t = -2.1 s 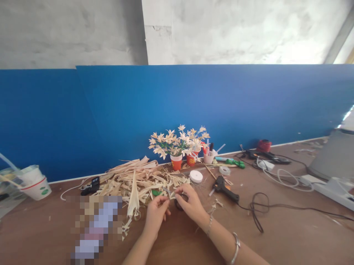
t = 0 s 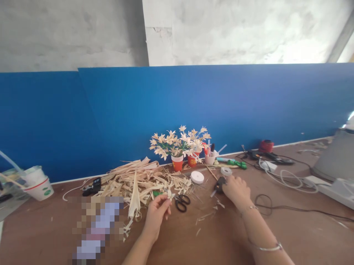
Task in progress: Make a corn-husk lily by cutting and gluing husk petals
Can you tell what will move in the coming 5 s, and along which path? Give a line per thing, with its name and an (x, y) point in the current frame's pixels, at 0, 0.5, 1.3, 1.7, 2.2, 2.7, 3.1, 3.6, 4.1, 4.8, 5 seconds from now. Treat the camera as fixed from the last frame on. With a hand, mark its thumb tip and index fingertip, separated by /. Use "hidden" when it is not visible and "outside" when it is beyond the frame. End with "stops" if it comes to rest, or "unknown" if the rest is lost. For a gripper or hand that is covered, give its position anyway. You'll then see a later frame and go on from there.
small corn-husk lily: (170, 196) (178, 204) (176, 201) (176, 201) (176, 203) (176, 203) (176, 203) (177, 204) (178, 204) (172, 199) (172, 198)
left hand: (171, 200)/(169, 200) (178, 207)/(177, 210) (175, 203)/(174, 206) (175, 203)/(174, 206) (176, 205)/(175, 208) (176, 205)/(174, 208) (176, 205)/(174, 208) (177, 206)/(175, 209) (178, 207)/(175, 208) (172, 202)/(172, 202) (172, 203)/(172, 202)
right hand: (225, 182)/(225, 180) (180, 202)/(181, 205) (180, 200)/(182, 205) (181, 206)/(183, 209) (181, 206)/(183, 209) (180, 205)/(182, 209) (180, 206)/(182, 209) (178, 202)/(178, 202) (177, 202)/(177, 200) (179, 202)/(176, 201) (178, 202)/(177, 203)

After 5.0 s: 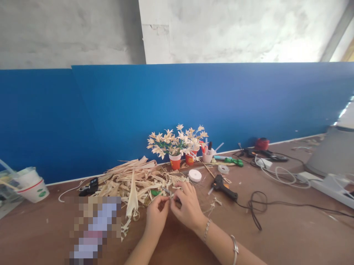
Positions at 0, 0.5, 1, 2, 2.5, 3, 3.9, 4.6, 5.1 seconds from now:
small corn-husk lily: (170, 197) (169, 196) (166, 191) (164, 191) (164, 192) (164, 192) (164, 191) (164, 191) (168, 194)
black hot glue gun: (222, 185) (222, 185) (219, 184) (214, 171) (181, 196) (177, 201) (176, 201) (176, 201) (188, 181)
left hand: (170, 201)/(170, 201) (169, 202)/(171, 202) (165, 195)/(164, 196) (164, 194)/(162, 195) (164, 194)/(163, 196) (164, 194)/(165, 198) (164, 194)/(165, 198) (165, 194)/(164, 198) (167, 196)/(166, 200)
right hand: (176, 200)/(175, 201) (173, 202)/(172, 202) (214, 181)/(215, 178) (213, 176)/(213, 173) (184, 200)/(184, 199) (183, 205)/(182, 204) (184, 204)/(182, 205) (184, 203)/(181, 203) (192, 189)/(192, 184)

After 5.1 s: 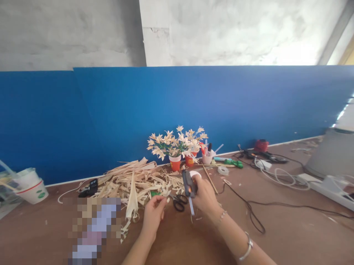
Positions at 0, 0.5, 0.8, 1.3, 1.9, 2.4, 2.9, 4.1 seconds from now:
small corn-husk lily: (168, 195) (162, 191) (161, 191) (161, 193) (162, 193) (162, 193) (164, 193) (165, 195)
black hot glue gun: (188, 183) (214, 185) (218, 187) stops
left hand: (167, 198)/(166, 202) (161, 194)/(160, 198) (159, 193)/(159, 197) (159, 193)/(158, 197) (160, 194)/(160, 197) (160, 194)/(160, 197) (163, 195)/(162, 199) (166, 197)/(165, 201)
right hand: (192, 190)/(192, 185) (216, 191)/(220, 186) (194, 187)/(192, 189) (169, 199)/(167, 201) (172, 199)/(168, 199) (171, 197)/(169, 199) (171, 191)/(167, 190) (170, 195)/(168, 196)

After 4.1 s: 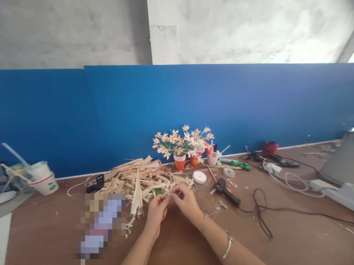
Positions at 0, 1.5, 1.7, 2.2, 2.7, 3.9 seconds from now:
right hand: (174, 194)/(172, 195) (177, 196)/(172, 191) (176, 195)/(172, 194) (175, 196)/(171, 197) (178, 197)/(174, 196) (174, 196)/(174, 203)

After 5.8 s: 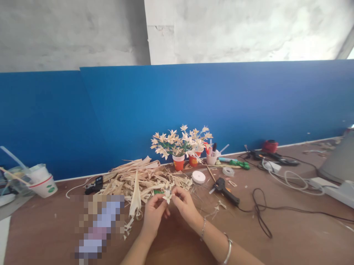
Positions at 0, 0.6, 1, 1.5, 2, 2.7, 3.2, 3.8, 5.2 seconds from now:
small corn-husk lily: (168, 196) (163, 191) (164, 192) (161, 191) (162, 192) (164, 193) (165, 193) (162, 193) (167, 195)
black-handled scissors: hidden (180, 198) (181, 197) (182, 197) (183, 201) (182, 203) (182, 203) (186, 204) (184, 213)
left hand: (169, 198)/(168, 199) (162, 193)/(158, 196) (162, 193)/(161, 194) (159, 192)/(158, 192) (159, 193)/(158, 193) (162, 195)/(161, 196) (163, 195)/(162, 195) (159, 192)/(158, 192) (168, 196)/(169, 199)
right hand: (172, 196)/(174, 201) (184, 204)/(182, 198) (188, 200)/(182, 195) (182, 204)/(178, 198) (184, 209)/(179, 202) (181, 212)/(176, 204) (181, 212)/(178, 206) (192, 211)/(186, 204) (173, 195)/(171, 197)

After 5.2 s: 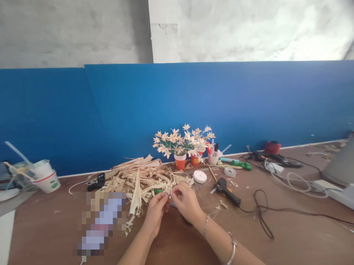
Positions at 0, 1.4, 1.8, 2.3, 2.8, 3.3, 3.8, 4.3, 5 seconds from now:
small corn-husk lily: (169, 194) (170, 197) (170, 197) (179, 184) (190, 181) (193, 180) (189, 184) hidden hidden
black-handled scissors: (184, 213) (184, 213) (184, 213) (184, 213) (184, 213) (184, 213) (184, 213) (184, 211) (180, 199)
long tapered corn husk: (137, 196) (137, 196) (137, 196) (137, 196) (137, 196) (137, 196) (137, 196) (137, 188) (140, 182)
left hand: (169, 195)/(170, 198) (168, 200)/(170, 199) (168, 200)/(170, 200) (171, 197)/(170, 191) (170, 195)/(172, 200) (173, 197)/(173, 204) (174, 199)/(177, 202) (144, 192)/(147, 182) (143, 183)/(143, 184)
right hand: (174, 193)/(173, 196) (172, 193)/(176, 198) (172, 193)/(175, 197) (182, 183)/(184, 188) (196, 177)/(194, 179) (200, 178)/(199, 180) (195, 179)/(193, 179) (186, 202)/(184, 206) (187, 202)/(179, 197)

